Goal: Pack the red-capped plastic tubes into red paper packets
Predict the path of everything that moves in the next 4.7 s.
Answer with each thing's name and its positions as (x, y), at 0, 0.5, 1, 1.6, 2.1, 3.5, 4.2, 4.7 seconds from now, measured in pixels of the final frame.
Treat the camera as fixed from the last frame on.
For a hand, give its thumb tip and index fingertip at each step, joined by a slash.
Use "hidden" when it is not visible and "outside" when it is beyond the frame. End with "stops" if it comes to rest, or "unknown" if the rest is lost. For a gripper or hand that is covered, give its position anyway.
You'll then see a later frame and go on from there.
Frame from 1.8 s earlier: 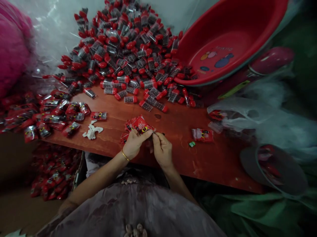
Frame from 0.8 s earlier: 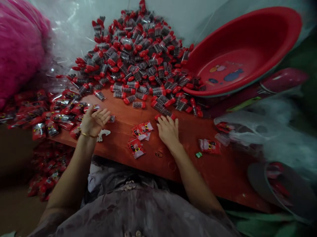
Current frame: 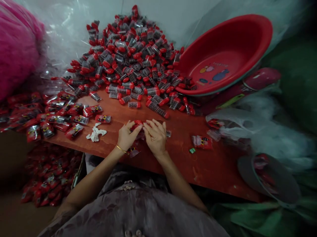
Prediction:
red printed packet: (138, 126) (144, 134) (142, 130) (146, 133) (147, 132) (145, 134) (96, 115) (96, 115)
red-capped plastic tube: (162, 113) (162, 113) (162, 113) (162, 113) (162, 113) (162, 113) (159, 130) (160, 129)
left hand: (141, 127)/(141, 123) (144, 131)/(143, 132) (145, 133)/(143, 133) (146, 128)/(143, 130) (147, 128)/(144, 131) (152, 135)/(149, 138) (133, 124)/(131, 120) (141, 132)/(134, 121)
right hand: (144, 128)/(142, 124) (150, 130)/(146, 135) (147, 133)/(143, 132) (154, 129)/(149, 133) (163, 139)/(165, 139) (148, 136)/(151, 140) (161, 132)/(153, 127) (145, 125)/(142, 123)

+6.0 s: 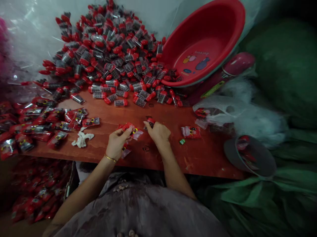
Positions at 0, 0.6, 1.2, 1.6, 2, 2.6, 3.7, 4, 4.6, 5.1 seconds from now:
red printed packet: (134, 132) (132, 132) (131, 132) (132, 135) (131, 126) (134, 112) (139, 115) (133, 123) (131, 133) (127, 130)
red-capped plastic tube: (151, 122) (148, 142) (146, 144) (144, 142) (141, 136) (137, 134) (146, 120) (146, 120) (146, 120) (148, 124)
left hand: (133, 128)/(131, 128) (133, 129)/(132, 129) (131, 129)/(131, 130) (135, 132)/(134, 131) (138, 135)/(137, 132) unknown
right hand: (146, 122)/(152, 128) (145, 144)/(146, 142) (143, 145)/(144, 144) (140, 143)/(142, 143) (140, 136)/(141, 136) (142, 137)/(140, 136) (140, 121)/(136, 122) (141, 128)/(137, 123) (139, 131)/(136, 136) (148, 128)/(151, 122)

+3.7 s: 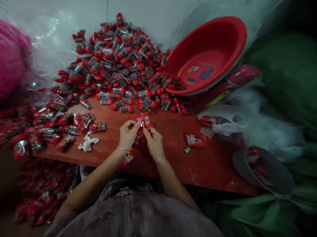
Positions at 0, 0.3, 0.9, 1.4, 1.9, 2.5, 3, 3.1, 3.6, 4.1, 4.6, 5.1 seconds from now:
red printed packet: (144, 122) (138, 130) (136, 139) (132, 136) (134, 139) (133, 136) (129, 134) (130, 134) (126, 135) hidden hidden hidden
red-capped plastic tube: (152, 125) (152, 125) (152, 125) (152, 131) (147, 152) (143, 147) (138, 145) (138, 144) hidden hidden hidden hidden
red-capped plastic tube: hidden hidden hidden hidden hidden hidden hidden hidden (141, 109) (141, 106) (155, 140) (155, 140)
left hand: (141, 121)/(137, 125) (140, 129)/(140, 135) (139, 137)/(138, 138) (130, 133)/(126, 137) (133, 134)/(131, 138) (140, 139)/(137, 136) (137, 135)/(137, 141) (139, 135)/(139, 137) (134, 136)/(134, 139) (86, 118)/(93, 117) (125, 137)/(124, 132) (128, 132)/(129, 132)
right hand: (145, 128)/(140, 128) (146, 135)/(141, 130) (143, 138)/(140, 142) (152, 134)/(155, 129) (149, 156)/(150, 145) (143, 150)/(145, 140) (139, 146)/(140, 137) (138, 145)/(139, 137) (132, 140)/(135, 142) (138, 112)/(139, 104) (133, 141)/(130, 134) (134, 135)/(131, 131)

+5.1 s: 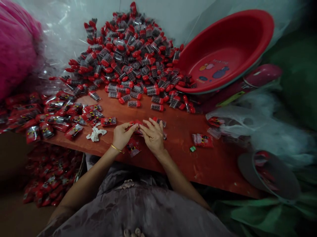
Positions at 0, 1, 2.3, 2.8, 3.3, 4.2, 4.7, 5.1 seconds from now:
red printed packet: (137, 126) (139, 129) (140, 128) (138, 126) (122, 122) (106, 109) stops
red printed packet: hidden hidden hidden hidden (136, 127) (136, 127) (136, 128) (143, 126)
red-capped plastic tube: (163, 136) (160, 132) (155, 135) (149, 133) hidden hidden hidden hidden
left hand: (137, 125)/(136, 126) (139, 126)/(136, 129) (150, 133)/(149, 137) (148, 131)/(147, 134) (127, 123)/(130, 127) (110, 112)/(117, 114) (138, 125)/(133, 120) (143, 128)/(142, 130)
right hand: (142, 129)/(139, 124) (159, 133)/(162, 131) (152, 137)/(151, 137) (150, 137)/(149, 135) (134, 126)/(138, 124) (139, 131)/(138, 127) (143, 128)/(140, 128) (146, 128)/(143, 126)

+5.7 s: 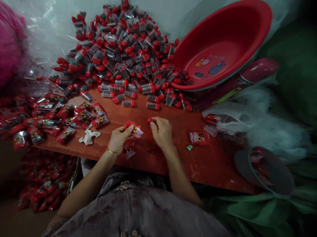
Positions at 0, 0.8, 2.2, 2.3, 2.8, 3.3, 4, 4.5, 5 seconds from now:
red printed packet: (134, 130) (139, 135) (130, 126) (131, 127) (129, 129) (100, 121) stops
red-capped plastic tube: (153, 120) (153, 141) (139, 135) (140, 136) hidden hidden hidden hidden hidden
bunch of red-capped plastic tubes: hidden hidden hidden hidden hidden (149, 91) (161, 122) stops
left hand: (136, 126)/(134, 127) (139, 129)/(138, 130) (140, 129)/(144, 129) (140, 129)/(143, 130) (137, 128)/(140, 129) (68, 105)/(86, 104) (131, 131)/(131, 125) (132, 129)/(131, 127) (138, 136)/(134, 140)
right hand: (151, 123)/(150, 120) (150, 141)/(151, 141) (142, 136)/(139, 136) (143, 137)/(140, 136) (134, 135)/(140, 139) (136, 92)/(141, 85) (138, 129)/(135, 124) (136, 130)/(132, 129) (140, 135)/(136, 135)

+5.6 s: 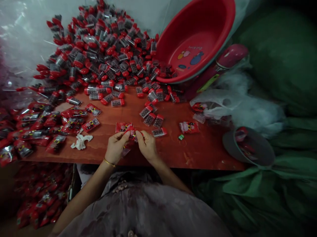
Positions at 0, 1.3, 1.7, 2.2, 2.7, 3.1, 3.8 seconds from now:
red printed packet: (132, 134) (132, 134) (135, 136) (133, 137) (137, 138) (138, 139) (133, 132)
red-capped plastic tube: (159, 132) (161, 128) (148, 147) (142, 146) (143, 141) (143, 143) (143, 140)
left hand: (131, 132)/(130, 135) (127, 129)/(123, 136) (129, 131)/(129, 136) (133, 133)/(132, 134) (140, 138)/(137, 136) (139, 136)/(135, 137) (139, 134)/(138, 140)
right hand: (138, 132)/(136, 139) (162, 132)/(164, 126) (153, 145)/(148, 145) (148, 144)/(143, 145) (146, 141)/(143, 139) (147, 141)/(143, 140) (144, 142)/(141, 139)

